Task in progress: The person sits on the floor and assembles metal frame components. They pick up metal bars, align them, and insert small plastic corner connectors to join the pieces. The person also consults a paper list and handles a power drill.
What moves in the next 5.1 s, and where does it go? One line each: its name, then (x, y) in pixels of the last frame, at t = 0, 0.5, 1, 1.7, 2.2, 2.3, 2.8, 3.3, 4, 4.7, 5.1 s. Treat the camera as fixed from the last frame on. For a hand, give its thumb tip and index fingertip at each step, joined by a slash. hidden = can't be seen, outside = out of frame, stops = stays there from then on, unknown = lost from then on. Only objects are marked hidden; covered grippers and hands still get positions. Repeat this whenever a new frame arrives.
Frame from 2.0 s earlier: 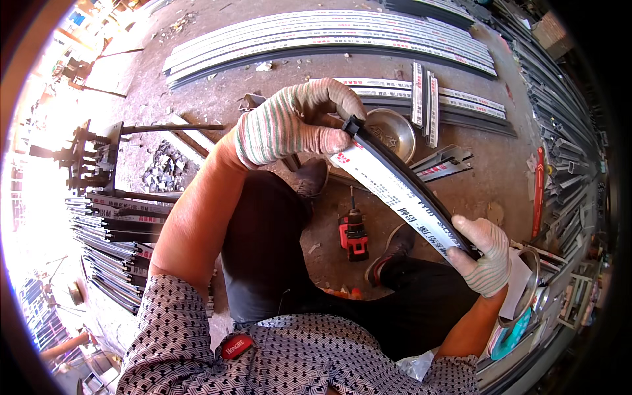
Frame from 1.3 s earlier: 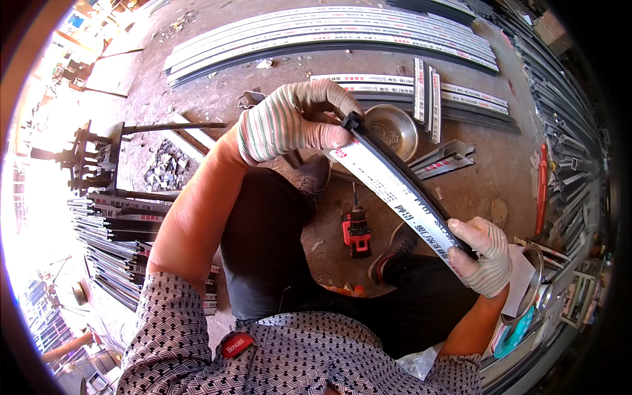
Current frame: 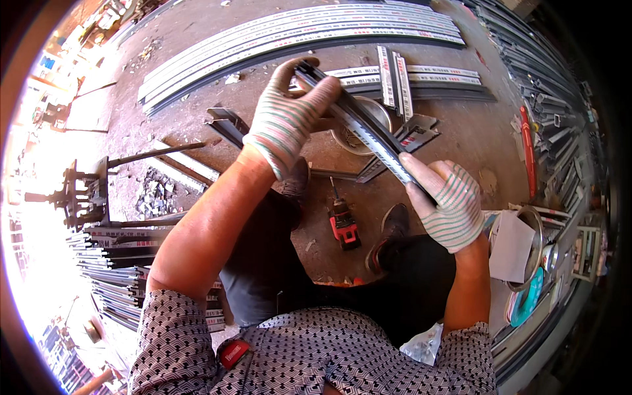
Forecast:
long metal bar with white printed film, marked 36: (365, 130) (368, 113) (362, 101) (354, 94) (377, 104) (378, 102) (379, 103) (378, 107) (377, 115) (379, 119) (382, 118)
black plastic corner connector: (304, 69) (237, 60) (218, 64) (208, 65) (214, 65) (213, 66) (215, 66) stops
black plastic corner connector: hidden (510, 179) (509, 159) (491, 153) (483, 146) (486, 146) (487, 148) (485, 156) (482, 168) stops
left hand: (340, 83)/(320, 64) (264, 61)/(259, 55) (237, 60)/(242, 56) (227, 60)/(232, 56) (232, 63)/(238, 59) (231, 63)/(238, 60) (232, 64)/(240, 61) stops
right hand: (418, 187)/(408, 157) (519, 184)/(512, 139) (501, 163)/(510, 136) (489, 162)/(503, 128) (482, 157)/(491, 130) (481, 158)/(491, 129) (478, 161)/(491, 134) (476, 167)/(489, 141) (473, 181)/(485, 148) (469, 187)/(482, 161) (471, 181)/(484, 154)

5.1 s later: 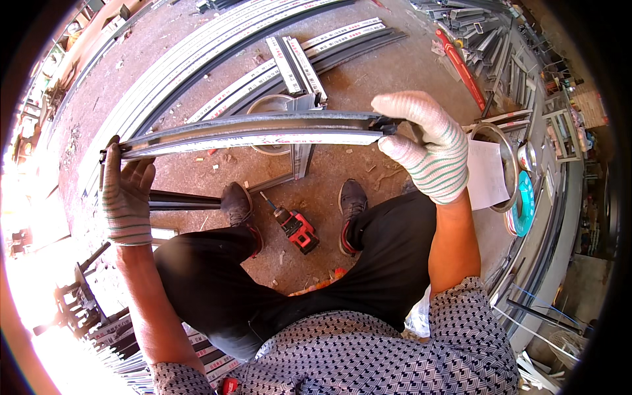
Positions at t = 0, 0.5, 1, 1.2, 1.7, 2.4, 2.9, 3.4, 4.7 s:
long metal bar with white printed film, marked 36: (247, 130) (238, 129) (233, 120) (229, 110) (183, 120) (178, 138) (177, 143) (170, 146) (166, 135)
black plastic corner connector: (103, 155) (100, 159) (99, 162) (92, 159) (87, 171) hidden hidden hidden hidden
black plastic corner connector: (385, 125) (381, 117) (374, 100) (394, 82) hidden hidden hidden hidden hidden
left hand: (111, 152)/(123, 138) (109, 153)/(121, 139) (107, 155)/(120, 142) (99, 157)/(115, 143) (88, 188)/(94, 170) (107, 196)/(109, 180) (109, 199)/(111, 184) (100, 197)/(112, 185) (101, 193)/(116, 185)
right hand: (378, 144)/(379, 107) (373, 137)/(373, 92) (370, 117)/(378, 62) (389, 100)/(387, 52) (355, 62)/(346, 31) (343, 66)/(341, 23) (342, 77)/(347, 19) (326, 72)/outside (302, 43)/outside

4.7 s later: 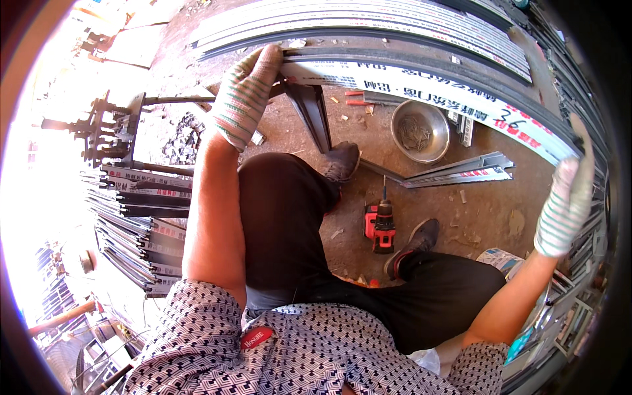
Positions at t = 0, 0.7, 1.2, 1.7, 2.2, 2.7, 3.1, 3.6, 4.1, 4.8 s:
long metal bar with white printed film, marked 36: (434, 83) (446, 55) (425, 93) (424, 106) (426, 104) (426, 108) (424, 112) (422, 107) (417, 112) (418, 114)
left hand: (279, 48)/(292, 57) (272, 50)/(289, 61) (282, 51)/(293, 53) (272, 52)/(275, 51) (270, 46)/(274, 49) (271, 46)/(275, 53) (270, 46)/(275, 49) (267, 46)/(271, 48) (267, 46)/(273, 48) (284, 44)/(303, 46)

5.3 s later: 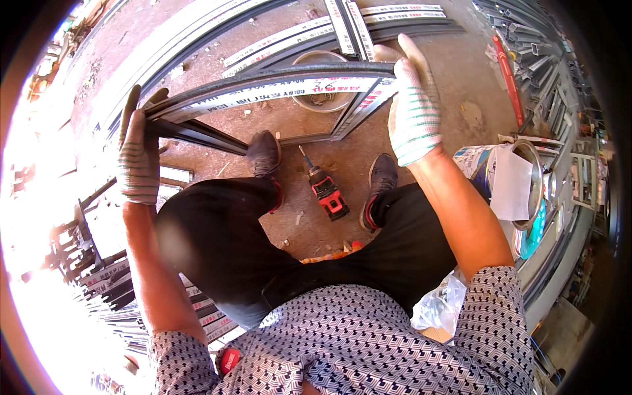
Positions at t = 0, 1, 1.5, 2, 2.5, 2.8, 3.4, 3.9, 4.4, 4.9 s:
long metal bar with white printed film, marked 36: (269, 84) (268, 69) (234, 78) (165, 133) (134, 256) (142, 314) (181, 371) (200, 367) (192, 363) (167, 339)
three-sided metal frame: (294, 140) (289, 149) (267, 148) (264, 145) (198, 269) (201, 313) (217, 375) (210, 362) (198, 347) (200, 343)
left hand: (137, 109)/(144, 86) (149, 90)/(168, 82) (136, 131)/(146, 122) (116, 214)/(110, 199) (153, 317)/(121, 315) (161, 359)/(144, 356) outside/(155, 393) (141, 382)/(149, 377) (135, 372)/(139, 365) (130, 348)/(133, 345)
right hand: (403, 59)/(401, 38) (399, 42)/(377, 40) (372, 17)/(356, 11) (329, 25)/(299, 7) (141, 100)/(127, 66) (125, 213)/(104, 186) (215, 332)/(201, 320) (255, 353)/(242, 342) (242, 333)/(232, 323) (240, 328)/(230, 320)

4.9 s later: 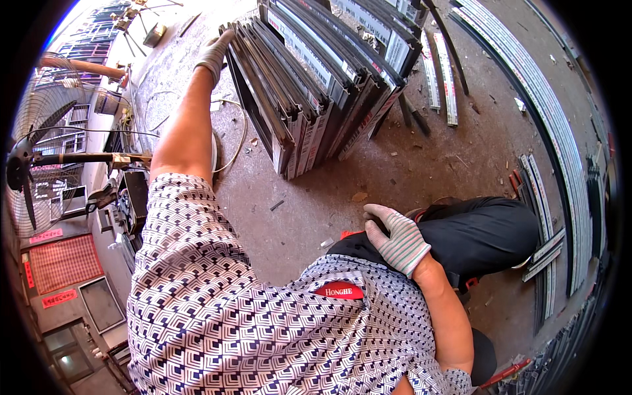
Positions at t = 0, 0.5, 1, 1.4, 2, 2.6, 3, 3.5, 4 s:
long metal bar with white printed film, marked 36: (253, 87) (240, 80) (245, 80) (246, 81) (237, 95) (254, 73) (248, 74) hidden hidden
three-sided metal frame: (257, 133) (253, 129) (253, 124) (253, 125) (261, 139) (288, 152) (274, 143) (552, 356) hidden
left hand: (230, 31)/(227, 36) (257, 127)/(259, 108) (281, 151)/(277, 129) (280, 151)/(276, 131) (273, 156)/(269, 141) (268, 138)/(266, 125) (288, 170)/(282, 175) (449, 101)/(445, 106) (532, 244)/(533, 238)
right hand: (371, 225)/(370, 208) (371, 227)/(370, 208) (376, 227)/(376, 209) (378, 229)/(378, 210) (375, 229)/(375, 211) (416, 246)/(418, 240) unknown

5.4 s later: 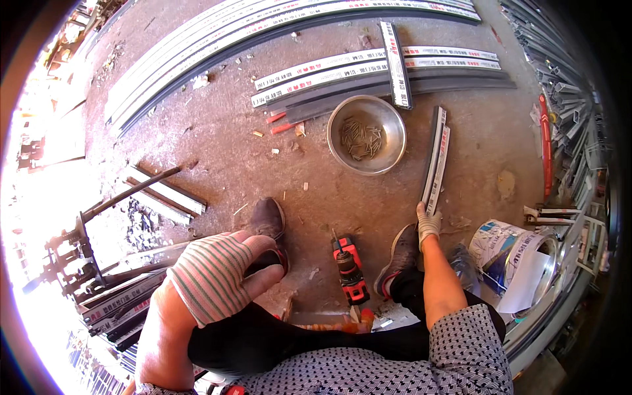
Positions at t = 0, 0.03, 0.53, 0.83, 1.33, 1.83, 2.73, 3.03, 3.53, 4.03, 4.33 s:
short narrow metal bar with white film: (434, 156) (436, 156) (437, 164) (442, 168) (434, 159) (433, 156) (436, 132) stops
short narrow metal bar with white film: (440, 170) (442, 170) (445, 180) (450, 185) (461, 180) (483, 196) (440, 164) (432, 168) stops
short wide metal bar with white film: (396, 65) (396, 65) (396, 65) (396, 65) (396, 65) (396, 65) (396, 65) (396, 65) (401, 68) (429, 91) (391, 79)
left hand: (275, 276)/(269, 244) (273, 275)/(268, 243) (264, 273)/(264, 246) (264, 271)/(264, 244) (265, 272)/(265, 245) (262, 270)/(263, 244) (270, 279)/(267, 246) (275, 278)/(267, 243) (271, 269)/(262, 235) (262, 269)/(261, 240) (280, 232)/(274, 207)
right hand: (417, 202)/(432, 207) (419, 202)/(434, 209) (420, 218)/(438, 224) (421, 220)/(433, 226) (422, 215)/(434, 218) (431, 205)/(438, 210) (410, 196)/(427, 202) (420, 136)/(439, 140) (397, 87)/(401, 96) (442, 117)/(431, 123) (420, 140)/(404, 145)

